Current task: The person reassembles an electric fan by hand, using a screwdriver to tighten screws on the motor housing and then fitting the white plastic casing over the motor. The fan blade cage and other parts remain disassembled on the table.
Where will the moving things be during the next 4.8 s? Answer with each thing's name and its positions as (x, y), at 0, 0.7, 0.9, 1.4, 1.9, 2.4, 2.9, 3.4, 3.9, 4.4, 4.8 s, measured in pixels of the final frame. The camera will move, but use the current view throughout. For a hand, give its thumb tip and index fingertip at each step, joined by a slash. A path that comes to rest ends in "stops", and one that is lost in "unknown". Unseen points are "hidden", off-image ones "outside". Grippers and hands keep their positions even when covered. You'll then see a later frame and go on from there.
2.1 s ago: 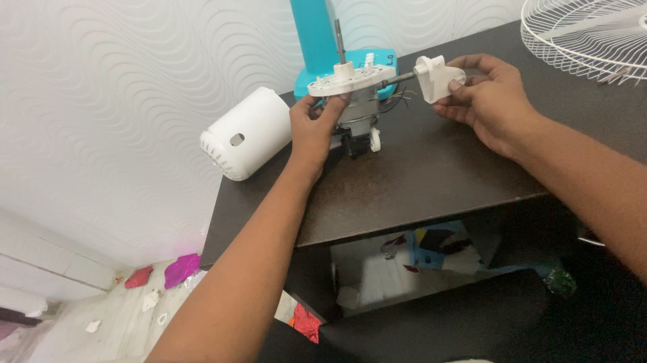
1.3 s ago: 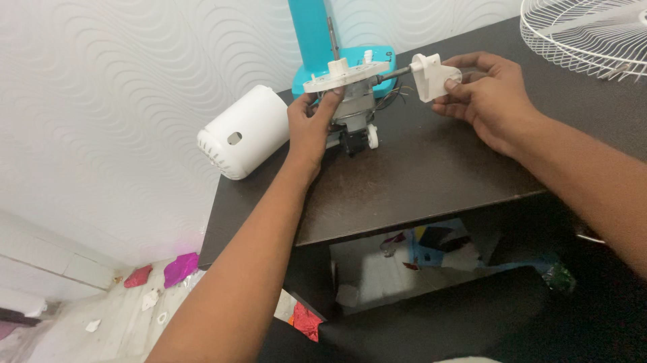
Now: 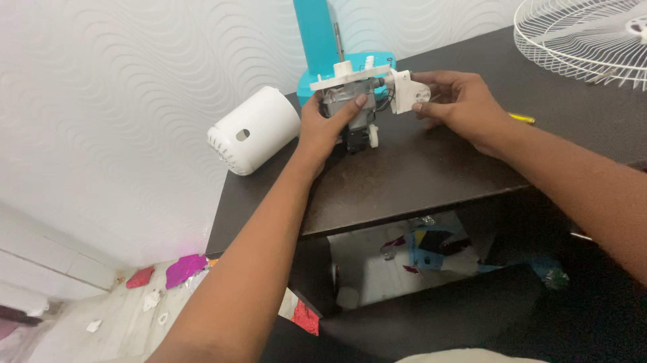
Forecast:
fan motor with shaft and white front plate: (351, 103) (358, 107) (362, 106) (368, 103) (390, 107) (391, 97) (401, 84) (422, 53) (420, 4) (436, 18) (382, 35)
white plastic motor casing: (254, 130) (254, 130) (254, 130) (254, 130) (254, 130) (254, 130) (257, 89) (317, 50) (335, 53) (387, 63) (384, 92)
white plastic pivot bracket: (408, 93) (417, 99) (419, 99) (427, 116) (442, 142) (444, 134) (445, 127) (447, 112) (483, 39) (468, 87) (456, 77)
small white oscillation knob pin: hidden hidden hidden hidden hidden (347, 117) (354, 100) (369, 59) hidden hidden hidden
left hand: (361, 100)/(346, 87) (369, 105)/(350, 82) (371, 103)/(357, 81) (382, 100)/(374, 86) (398, 115)/(391, 93) (256, 136)/(205, 75) (241, 115)/(228, 98) (267, 64)/(312, 60) (278, 63)/(324, 63) (344, 86)/(355, 60) (387, 123)/(368, 68)
right hand: (417, 107)/(410, 78) (420, 94)/(414, 88) (418, 97)/(414, 90) (420, 93)/(414, 80) (404, 100)/(400, 104) (406, 93)/(399, 87) (416, 78)/(410, 82) (443, 49)/(426, 63) outside (428, 38)/(440, 19) (392, 71)/(405, 1)

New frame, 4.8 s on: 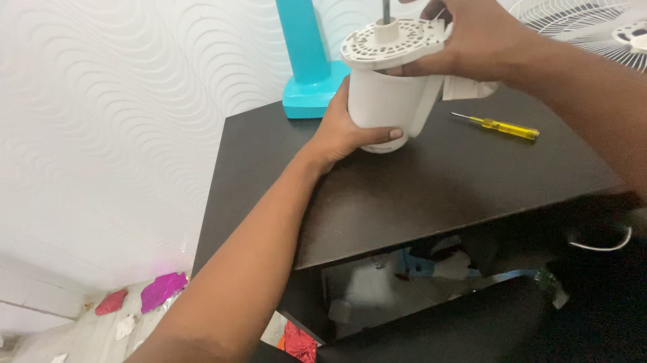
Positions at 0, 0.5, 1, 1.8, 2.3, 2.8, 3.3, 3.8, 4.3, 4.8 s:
fan motor with shaft and white front plate: (390, 44) (366, 30) (373, 37) (424, 57) (421, 50) (431, 48) (424, 56) (403, 56) (414, 61) (419, 69)
white plastic motor casing: (391, 103) (373, 85) (375, 89) (388, 90) (387, 84) (394, 88) (381, 92) (365, 93) stops
white plastic pivot bracket: (468, 88) (446, 40) (446, 55) (444, 121) (443, 120) (454, 116) (445, 120) (436, 123) hidden hidden
small white oscillation knob pin: hidden hidden hidden (347, 87) (347, 85) (339, 84) (332, 82) (325, 81) (302, 89) (297, 63)
left hand: (396, 135)/(373, 78) (386, 107)/(364, 73) (389, 114)/(359, 74) (387, 126)/(363, 77) (395, 127)/(362, 71) (357, 72)/(362, 69) (346, 73)/(342, 80) (313, 63)/(315, 73) (285, 64)/(285, 72) (297, 60)/(306, 57)
right hand: (402, 81)/(414, 9) (430, 18)/(435, 11) (420, 83)/(421, 19) (400, 90)/(431, 29) (406, 72)/(423, 31) (418, 70)/(433, 36) (410, 80)/(426, 39) (382, 78)/(400, 40) (393, 85)/(410, 40) (401, 104)/(414, 41)

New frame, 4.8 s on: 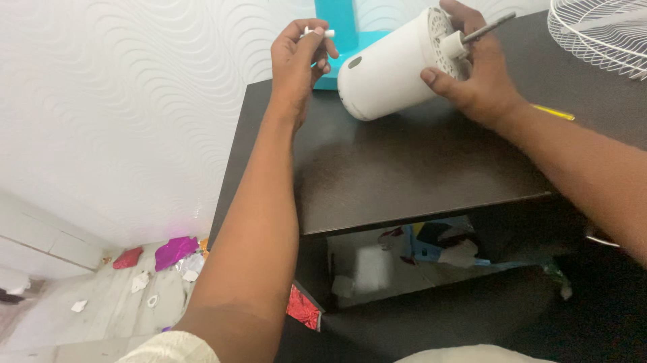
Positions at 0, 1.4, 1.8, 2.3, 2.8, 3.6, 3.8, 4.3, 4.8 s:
fan motor with shaft and white front plate: (447, 45) (457, 78) (470, 70) (484, 55) (486, 48) stops
white plastic motor casing: (392, 71) (405, 82) (410, 80) (420, 61) (423, 55) (424, 58) stops
small white oscillation knob pin: (320, 33) (375, 42) (364, 26) (374, 32) (384, 35) (380, 42) (383, 43) (388, 46) hidden
left hand: (320, 30)/(329, 27) (369, 40)/(366, 45) (354, 28)/(356, 31) (373, 29)/(369, 21) (381, 30)/(373, 21) (385, 47)/(377, 44) (387, 42)/(381, 40) (387, 43)/(378, 34) (383, 46)/(358, 23)
right hand: (425, 82)/(445, 14) (448, 130)/(447, 39) (457, 117)/(458, 28) (465, 97)/(459, 11) (468, 89)/(462, 11) (463, 88)/(456, 20) (464, 88)/(456, 17) (463, 92)/(453, 20) (466, 88)/(455, 23)

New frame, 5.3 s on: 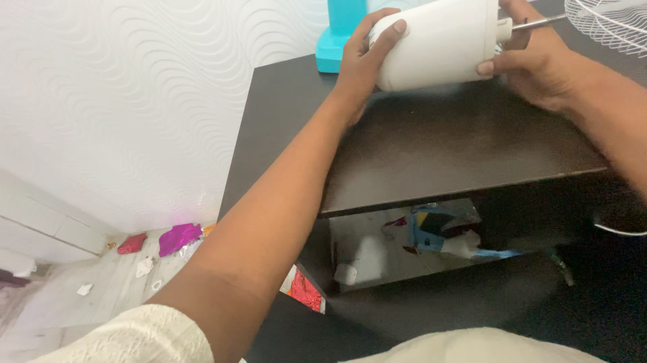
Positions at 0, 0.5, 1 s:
left hand: (401, 25)/(401, 9) (403, 36)/(398, 14) (388, 14)/(397, 3)

